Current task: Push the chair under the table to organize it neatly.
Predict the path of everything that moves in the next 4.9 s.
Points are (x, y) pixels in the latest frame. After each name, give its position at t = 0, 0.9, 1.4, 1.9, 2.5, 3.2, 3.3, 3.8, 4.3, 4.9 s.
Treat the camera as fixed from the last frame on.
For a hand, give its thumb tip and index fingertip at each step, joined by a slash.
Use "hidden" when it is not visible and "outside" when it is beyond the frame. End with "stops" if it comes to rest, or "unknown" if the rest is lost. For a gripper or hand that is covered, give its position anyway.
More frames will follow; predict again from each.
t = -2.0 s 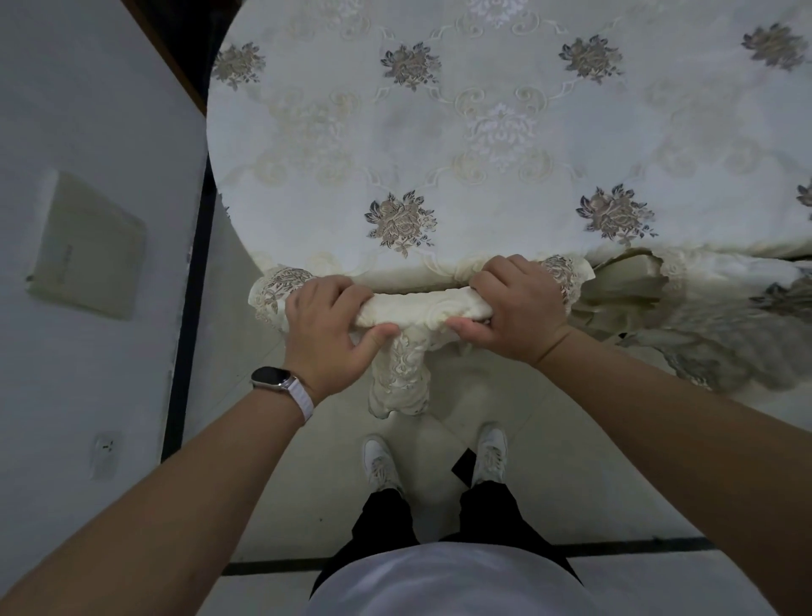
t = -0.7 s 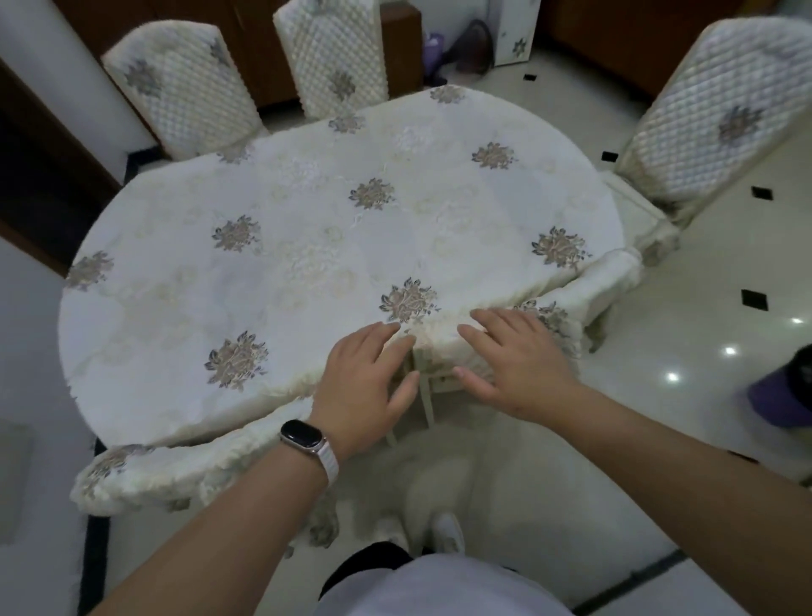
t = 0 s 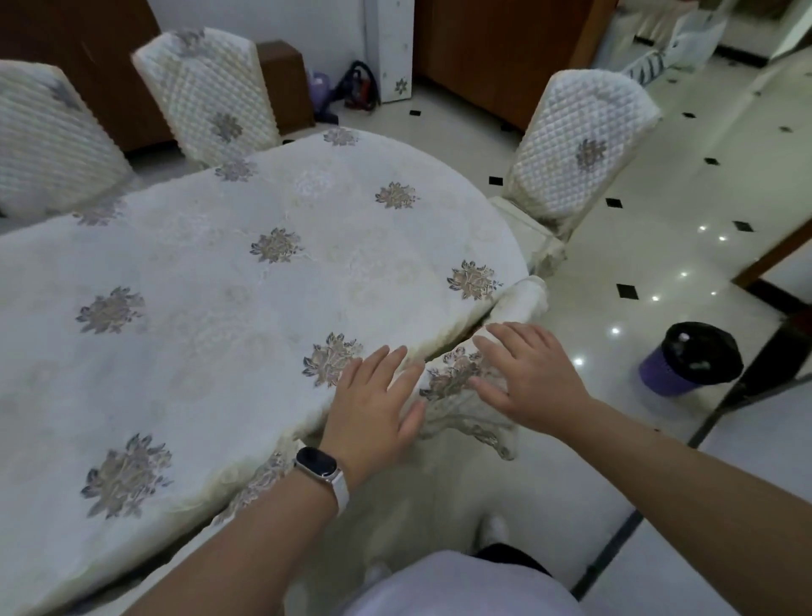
chair with cream quilted cover: (463, 375) (463, 375) (459, 379) (459, 383) (459, 382) (442, 399) (439, 400) (430, 395) (431, 397) (429, 412)
left hand: (417, 398)/(415, 366) (472, 355)/(447, 348) (462, 364)/(431, 363) (464, 362)/(422, 366) (464, 364)/(422, 368) (448, 386)/(403, 393) (444, 387)/(399, 394) (434, 384)/(397, 386) (432, 388)/(395, 386) (436, 397)/(406, 392)
right hand: (476, 374)/(484, 341) (522, 330)/(506, 314) (505, 334)/(496, 318) (501, 334)/(494, 317) (499, 337)/(494, 318) (482, 356)/(479, 336) (480, 357)/(477, 337) (470, 356)/(467, 335) (471, 357)/(467, 336) (477, 362)/(459, 349)

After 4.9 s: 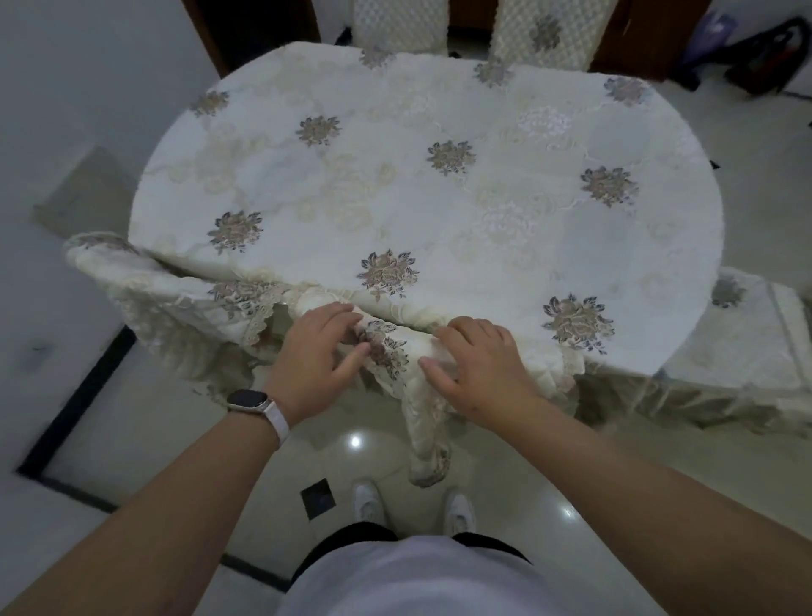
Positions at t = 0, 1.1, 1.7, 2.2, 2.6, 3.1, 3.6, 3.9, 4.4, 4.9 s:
left hand: (362, 343)/(359, 322) (5, 308)/(8, 281) outside outside outside outside outside outside outside outside
right hand: (428, 358)/(441, 339) (73, 290)/(75, 256) outside outside outside outside outside outside outside outside

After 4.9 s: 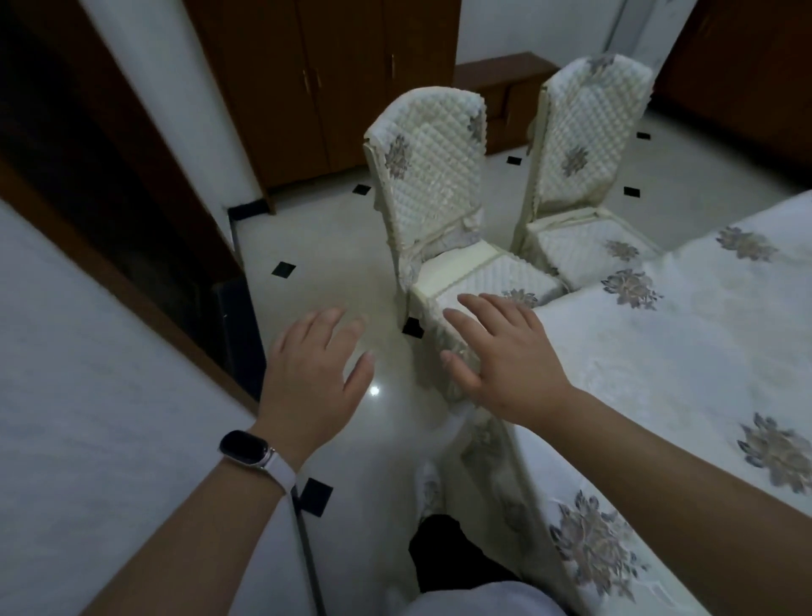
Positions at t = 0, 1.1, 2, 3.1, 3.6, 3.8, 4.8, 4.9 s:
left hand: (362, 352)/(352, 322) (301, 138)/(300, 130) (270, 71)/(272, 67) (415, 42)/(427, 41) (424, 45)/(440, 49) (413, 44)/(430, 50) (420, 65)/(434, 77) (426, 70)/(440, 83)
right hand: (447, 353)/(454, 318) (341, 129)/(349, 121) (301, 75)/(310, 70) (426, 59)/(442, 59) (412, 56)/(428, 61) (395, 59)/(409, 67) (387, 80)/(395, 94) (394, 84)/(400, 98)

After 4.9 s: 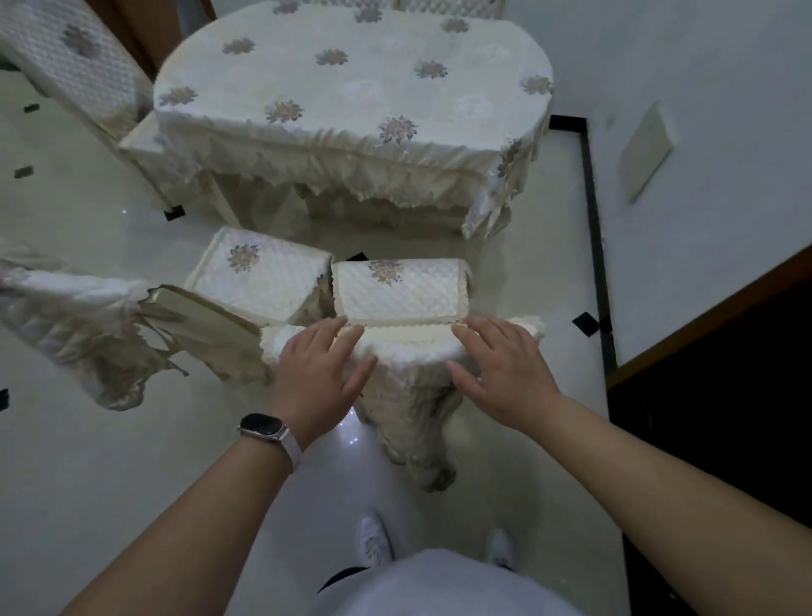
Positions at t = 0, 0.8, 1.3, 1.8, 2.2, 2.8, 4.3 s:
chair with cream quilted cover: (406, 349) (400, 357) (401, 318) (401, 276) (402, 240) (368, 208) (396, 160)
left hand: (367, 356)/(355, 335) (380, 353)/(361, 343) (376, 291)/(356, 292) (378, 224)/(353, 227) (375, 173)/(354, 179) (334, 133)/(325, 139) (371, 92)/(360, 98)
right hand: (454, 363)/(462, 334) (431, 354)/(456, 338) (429, 295)/(455, 288) (428, 220)/(453, 224) (418, 163)/(446, 173) (382, 142)/(405, 150) (419, 95)/(439, 106)

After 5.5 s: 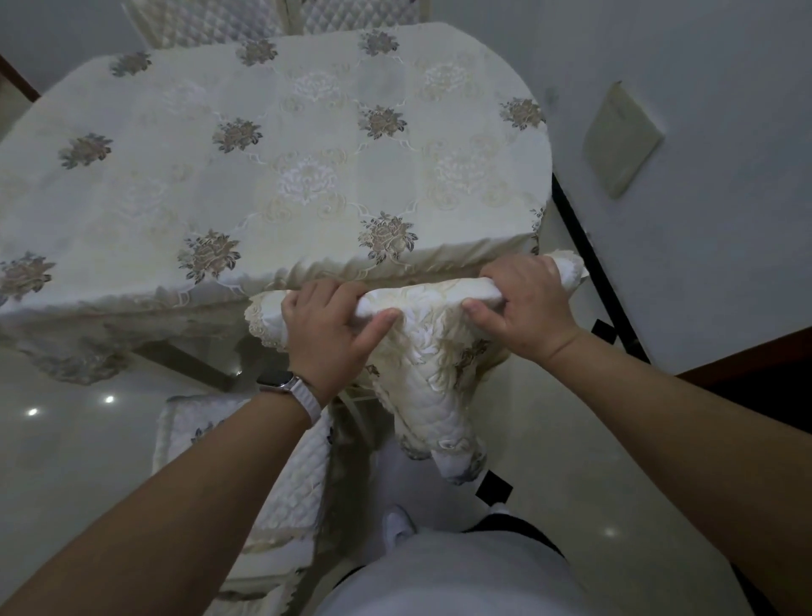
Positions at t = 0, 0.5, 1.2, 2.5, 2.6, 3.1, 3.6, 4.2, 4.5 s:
chair with cream quilted cover: (422, 349) (426, 321) (428, 312) (431, 318) stops
left hand: (389, 305)/(363, 297) (406, 267)/(378, 265) (413, 256)/(390, 248) (388, 307)/(373, 286) (376, 324)/(359, 300) (291, 505)/(246, 485) outside unknown
right hand: (465, 294)/(487, 284) (473, 258)/(492, 252) (471, 247)/(488, 241) (445, 291)/(443, 263) (430, 297)/(423, 266) (347, 424)/(316, 385) outside outside outside

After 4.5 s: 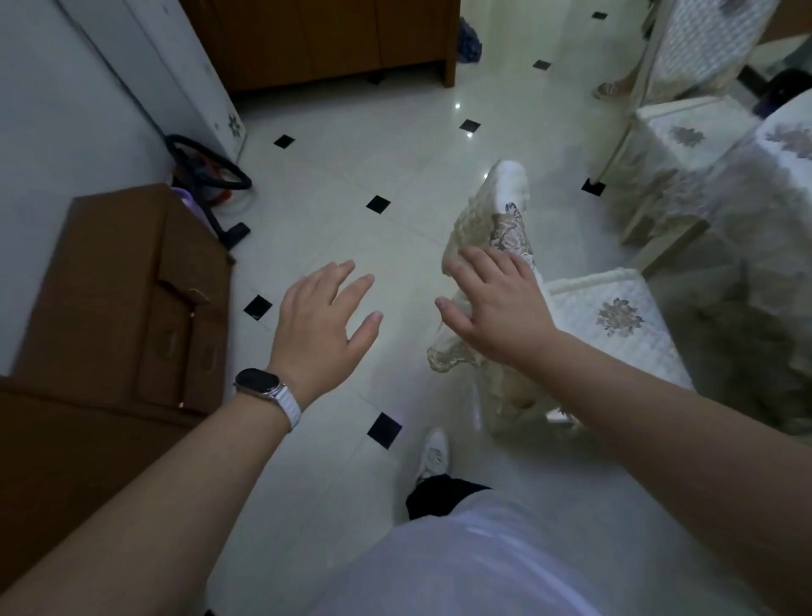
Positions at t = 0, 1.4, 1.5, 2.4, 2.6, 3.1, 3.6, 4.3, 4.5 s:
chair with cream quilted cover: (539, 311) (539, 311) (539, 311) (538, 320) (536, 320) (557, 318) (602, 313) (658, 322) (667, 323)
left hand: (372, 311)/(363, 280) (499, 148)/(518, 140) (500, 153)/(522, 146) (493, 224)/(520, 217) (502, 221)/(523, 218) (539, 200)/(555, 204) (609, 186)/(620, 186) (718, 200)/(715, 200) (726, 211)/(725, 207)
right hand: (443, 297)/(454, 266) (526, 186)/(560, 187) (527, 191)/(562, 197) (499, 267)/(534, 282) (511, 259)/(546, 282) (556, 238)/(581, 273) (634, 218)/(658, 262) (761, 238)/(777, 282) (773, 246)/(787, 288)

